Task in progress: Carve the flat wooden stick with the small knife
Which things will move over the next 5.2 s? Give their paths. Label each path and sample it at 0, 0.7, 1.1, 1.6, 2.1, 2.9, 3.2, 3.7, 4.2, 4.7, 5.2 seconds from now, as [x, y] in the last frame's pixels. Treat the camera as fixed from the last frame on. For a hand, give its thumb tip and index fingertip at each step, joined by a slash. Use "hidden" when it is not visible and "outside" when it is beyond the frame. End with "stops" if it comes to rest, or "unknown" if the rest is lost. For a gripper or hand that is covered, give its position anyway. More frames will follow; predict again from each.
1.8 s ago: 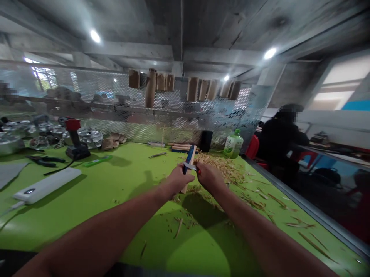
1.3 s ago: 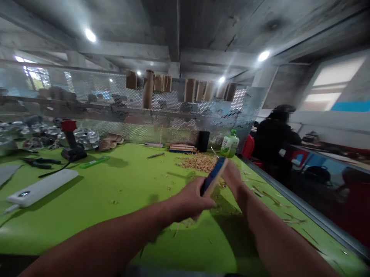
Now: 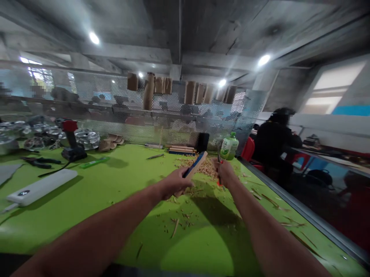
flat wooden stick with blue and orange faces: [191, 169] [186, 158] [171, 154] [184, 162] [186, 167] [190, 172] [188, 170] [189, 171] [187, 169] [188, 170] [190, 174]
small knife with red handle: [220, 169] [212, 166] [200, 175] [196, 166] [193, 168] [215, 159] [195, 167] [197, 166] [207, 161] [195, 168] [200, 164]
left hand: [194, 187]/[196, 173] [174, 158]/[177, 151] [182, 158]/[182, 160] [184, 161]/[185, 166] [185, 168]/[187, 169] [188, 171]/[193, 171] [185, 168]/[189, 171] [187, 169]/[192, 171] [184, 167]/[189, 164] [185, 168]/[189, 171] [187, 171]/[193, 172]
right hand: [211, 157]/[208, 162] [206, 159]/[206, 162] [193, 162]/[189, 169] [195, 167]/[193, 169] [196, 170]/[194, 172] [214, 161]/[214, 161] [197, 168]/[196, 171] [199, 166]/[198, 168] [206, 164]/[205, 164] [196, 169]/[195, 171] [202, 163]/[201, 165]

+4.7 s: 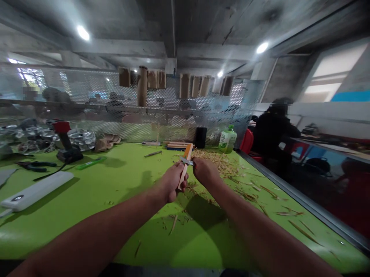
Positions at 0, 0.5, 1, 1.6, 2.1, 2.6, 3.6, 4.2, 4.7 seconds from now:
flat wooden stick with blue and orange faces: [186, 166] [188, 170] [185, 166] [184, 166] [187, 166] [188, 169] [185, 168] [189, 170] [195, 176]
small knife with red handle: [193, 164] [198, 160] [207, 157] [192, 163] [195, 162] [199, 161] [193, 163] [199, 160] [223, 154]
left hand: [183, 164]/[187, 167] [185, 167]/[191, 168] [181, 164]/[187, 163] [183, 164]/[186, 167] [184, 165]/[190, 167] [185, 166]/[191, 168] [183, 164]/[187, 168] [187, 166]/[192, 170] [192, 171]/[198, 172]
right hand: [195, 164]/[194, 166] [200, 158]/[200, 161] [206, 159]/[205, 158] [194, 164]/[193, 166] [196, 162]/[196, 164] [200, 159]/[199, 161] [195, 164]/[194, 167] [201, 160]/[200, 162] [220, 156]/[219, 156]

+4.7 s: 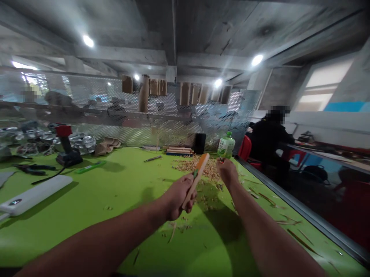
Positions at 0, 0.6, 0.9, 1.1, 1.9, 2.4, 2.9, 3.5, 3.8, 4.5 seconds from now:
flat wooden stick with blue and orange faces: [195, 182] [177, 165] [180, 166] [183, 169] [192, 176] [181, 167] [184, 169] [187, 176] [190, 177] [182, 170]
small knife with red handle: [222, 160] [202, 165] [200, 166] [192, 173] [208, 163] [191, 172] [193, 171] [200, 165] [221, 160] [192, 172]
left hand: [192, 177]/[197, 178] [184, 171]/[182, 166] [186, 174]/[184, 171] [188, 179]/[185, 173] [196, 188]/[194, 176] [187, 178]/[183, 171] [189, 181]/[186, 173] [194, 191]/[193, 179] [196, 191]/[197, 179] [187, 181]/[186, 175]
right hand: [218, 161]/[218, 161] [193, 170]/[193, 167] [192, 166]/[192, 165] [192, 173]/[189, 172] [208, 166]/[206, 167] [191, 172]/[188, 172] [194, 172]/[192, 172] [204, 165]/[202, 167] [218, 161]/[216, 161] [193, 173]/[191, 175]

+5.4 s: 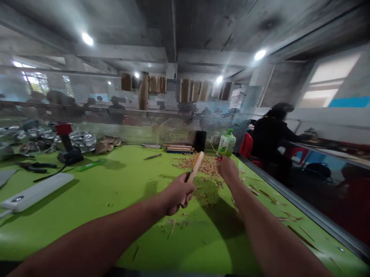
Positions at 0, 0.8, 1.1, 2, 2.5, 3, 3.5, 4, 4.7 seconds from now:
flat wooden stick with blue and orange faces: [192, 176] [181, 167] [188, 177] [183, 167] [185, 172] [207, 189] [182, 168] [185, 171] [208, 188]
small knife with red handle: [220, 158] [189, 169] [200, 163] [193, 169] [196, 166] [196, 166] [197, 166] [195, 167] [226, 159]
left hand: [196, 191]/[194, 177] [186, 178]/[185, 173] [193, 185]/[192, 177] [187, 180]/[187, 173] [190, 182]/[190, 175] [202, 196]/[200, 182] [187, 179]/[187, 173] [189, 182]/[190, 174] [205, 202]/[204, 187]
right hand: [219, 160]/[217, 161] [191, 170]/[190, 172] [201, 164]/[200, 166] [195, 169]/[193, 171] [197, 165]/[196, 167] unknown

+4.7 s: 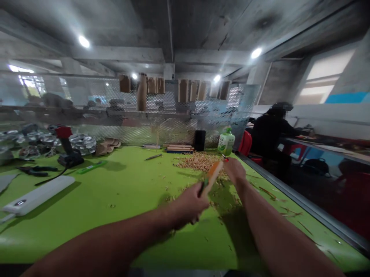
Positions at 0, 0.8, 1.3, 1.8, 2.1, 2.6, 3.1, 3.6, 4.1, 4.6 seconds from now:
flat wooden stick with blue and orange faces: [208, 187] [183, 170] [187, 176] [195, 179] [184, 169] [187, 172] [209, 190] [185, 170] [190, 177] [211, 196]
small knife with red handle: [225, 159] [193, 169] [198, 164] [226, 156] [201, 163] [197, 164] [230, 157] [196, 165] [202, 162] [199, 164]
left hand: [205, 201]/[204, 186] [188, 181]/[188, 174] [193, 183]/[193, 176] [201, 195]/[198, 181] [189, 177]/[188, 174] [193, 181]/[192, 176] [213, 205]/[212, 194] [190, 174]/[190, 174] [195, 180]/[194, 177] [215, 201]/[213, 195]
right hand: [220, 160]/[219, 163] [195, 169]/[193, 171] [199, 163]/[199, 165] [223, 156]/[222, 158] [200, 165]/[197, 164] [200, 164]/[198, 167] [224, 158]/[224, 159] [197, 166]/[195, 168] [203, 162]/[202, 164] [218, 161]/[217, 162]

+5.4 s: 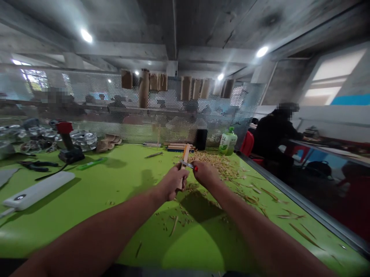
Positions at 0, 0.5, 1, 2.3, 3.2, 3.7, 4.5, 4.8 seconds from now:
flat wooden stick with blue and orange faces: [183, 165] [190, 173] [189, 172] [197, 178] [184, 168] [191, 176] [184, 167] [184, 166]
small knife with red handle: [194, 168] [203, 161] [214, 159] [211, 159] [193, 166] [202, 161] [196, 165] [192, 167]
left hand: [190, 173]/[186, 170] [194, 182]/[195, 175] [194, 180]/[194, 174] [202, 192]/[200, 180] [189, 177]/[188, 171] [197, 183]/[195, 176] [189, 177]/[188, 171] [189, 176]/[188, 170]
right hand: [195, 169]/[193, 170] [205, 163]/[203, 165] [213, 161]/[212, 162] [212, 162]/[211, 164] [195, 168]/[193, 169] [203, 162]/[202, 165] [196, 167]/[194, 168] [193, 169]/[192, 170]

